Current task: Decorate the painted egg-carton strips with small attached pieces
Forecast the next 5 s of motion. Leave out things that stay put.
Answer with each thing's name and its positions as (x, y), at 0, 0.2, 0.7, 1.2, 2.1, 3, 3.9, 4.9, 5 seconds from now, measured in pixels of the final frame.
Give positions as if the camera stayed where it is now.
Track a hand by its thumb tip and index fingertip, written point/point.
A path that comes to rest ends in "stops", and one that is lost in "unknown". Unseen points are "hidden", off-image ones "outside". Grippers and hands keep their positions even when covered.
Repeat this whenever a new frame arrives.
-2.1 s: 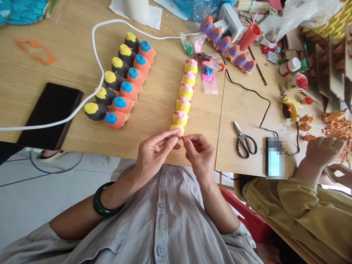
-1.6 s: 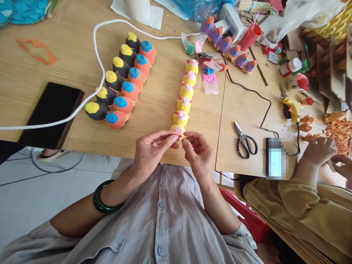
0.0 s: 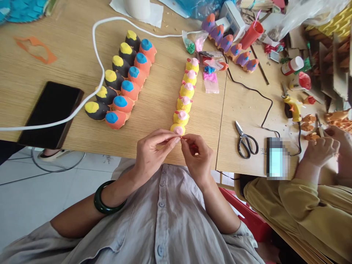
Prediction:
tiny red clay piece: (181, 136) (181, 137) (180, 138) (179, 137) (190, 115) stops
left hand: (181, 138)/(183, 138) (182, 138)/(181, 138) (180, 133)/(179, 139) (180, 136)/(178, 139) (159, 135)/(165, 136) (161, 137)/(166, 137) stops
right hand: (182, 140)/(180, 140) (181, 141)/(177, 140) (181, 139)/(180, 140) (178, 138)/(179, 141) (188, 115)/(194, 119) (186, 115)/(191, 119) (197, 123)/(188, 117) (199, 123)/(197, 117) (202, 125)/(200, 118)

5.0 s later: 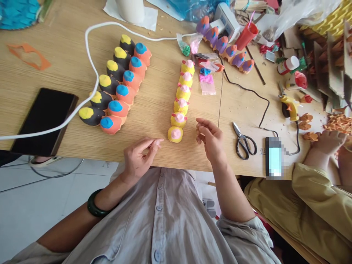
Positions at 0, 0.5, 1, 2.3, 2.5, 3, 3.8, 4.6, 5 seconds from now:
left hand: (158, 141)/(164, 142) (173, 148)/(178, 142) (169, 148)/(175, 147) (170, 147)/(176, 142) (170, 146)/(175, 141) (171, 147)/(174, 146) (168, 144)/(172, 147) (172, 148)/(176, 146) (171, 147)/(176, 146)
right hand: (198, 127)/(197, 120) (187, 140)/(183, 133) (173, 148)/(169, 141) (174, 145)/(173, 149) (176, 143)/(174, 149) (175, 143)/(172, 154) (175, 145)/(172, 147) (174, 144)/(173, 152) (174, 145)/(173, 151)

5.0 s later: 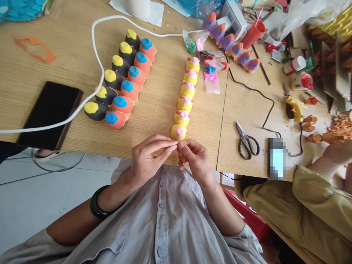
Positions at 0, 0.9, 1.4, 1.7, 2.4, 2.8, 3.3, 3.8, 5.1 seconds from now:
tiny red clay piece: (178, 144) (178, 142) (178, 142) (177, 142) (177, 142) (176, 141) (178, 142) (178, 142) (188, 132)
left hand: (175, 145)/(180, 144) (176, 145)/(179, 141) (174, 144)/(178, 144) (175, 144)/(179, 144) (175, 143)/(177, 143) (174, 142)/(177, 141) (175, 143)/(178, 144) (174, 143)/(178, 144) (177, 139)/(176, 123)
right hand: (178, 142)/(176, 149) (178, 142)/(177, 148) (177, 142)/(177, 147) (178, 141)/(177, 148) (178, 142)/(178, 147) (177, 142)/(177, 147) (177, 143)/(178, 147) (178, 143)/(178, 146) (190, 129)/(191, 135)

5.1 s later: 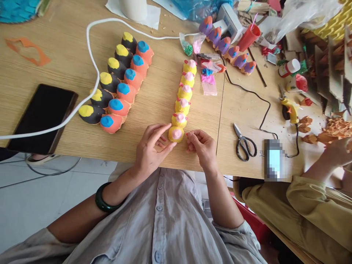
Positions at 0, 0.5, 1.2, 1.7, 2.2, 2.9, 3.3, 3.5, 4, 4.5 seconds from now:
left hand: (174, 141)/(173, 125) (175, 140)/(175, 125) (174, 140)/(175, 126) (174, 140)/(175, 126) (176, 139)/(175, 126) (175, 139)/(175, 126) (175, 139)/(175, 126) (175, 140)/(175, 126) (171, 135)/(171, 125) (170, 133)/(172, 125)
right hand: (187, 131)/(188, 137) (182, 130)/(184, 136) (180, 130)/(183, 137) (180, 130)/(184, 134) (187, 142)/(180, 135) (186, 140)/(182, 133) (188, 140)/(184, 133) (199, 128)/(194, 124) (214, 76)/(211, 67) (224, 70)/(218, 69)

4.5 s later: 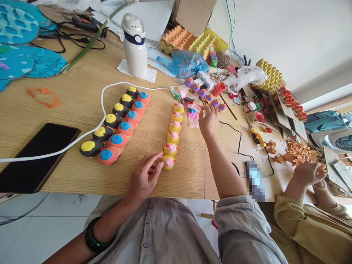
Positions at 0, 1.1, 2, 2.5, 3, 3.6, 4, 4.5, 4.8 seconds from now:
small clear bag of red clay: (198, 107) (197, 154) (195, 166) (193, 166) (193, 165) (193, 166) (196, 171) (197, 171) (202, 176)
left hand: (162, 162)/(163, 154) (189, 175)/(199, 170) (195, 173)/(196, 175) (195, 173)/(195, 175) (191, 175)/(193, 179) (194, 174)/(192, 178) (193, 177)/(192, 181) (198, 181)/(193, 186) (198, 171)/(197, 163)
right hand: (203, 110)/(199, 109) (200, 159)/(197, 159) (196, 176)/(193, 175) (195, 176)/(193, 177) (196, 175)/(193, 178) (198, 177)/(194, 179) (202, 173)/(201, 178) (203, 172)/(201, 170) (205, 174)/(202, 174)

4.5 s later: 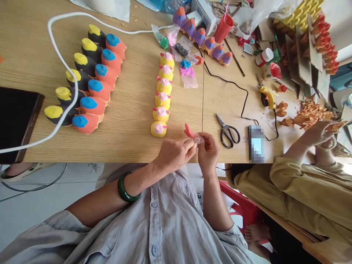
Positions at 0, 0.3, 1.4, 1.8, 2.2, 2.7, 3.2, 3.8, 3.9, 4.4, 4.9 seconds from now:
small clear bag of red clay: (193, 136) (197, 139) (189, 141) (189, 140) (192, 141) (190, 140) (193, 141) (193, 146) (193, 145) (190, 140) (191, 140)
left hand: (195, 146)/(189, 151) (193, 134)/(192, 126) (194, 136)/(189, 142) (193, 132)/(190, 137) (194, 133)/(191, 138) (193, 136)/(191, 140) (192, 135)/(192, 137) (195, 139)/(195, 142) (194, 139)/(194, 141) (190, 134)/(189, 136) (189, 132)/(188, 135)
right hand: (200, 137)/(199, 135) (201, 138)/(199, 139) (193, 141)/(192, 144) (209, 141)/(205, 140) (208, 138)/(205, 136) (212, 137)/(206, 137) (202, 140)/(201, 147) (202, 136)/(203, 149) (202, 136)/(204, 149) (200, 140)/(201, 152) (196, 147)/(196, 159)

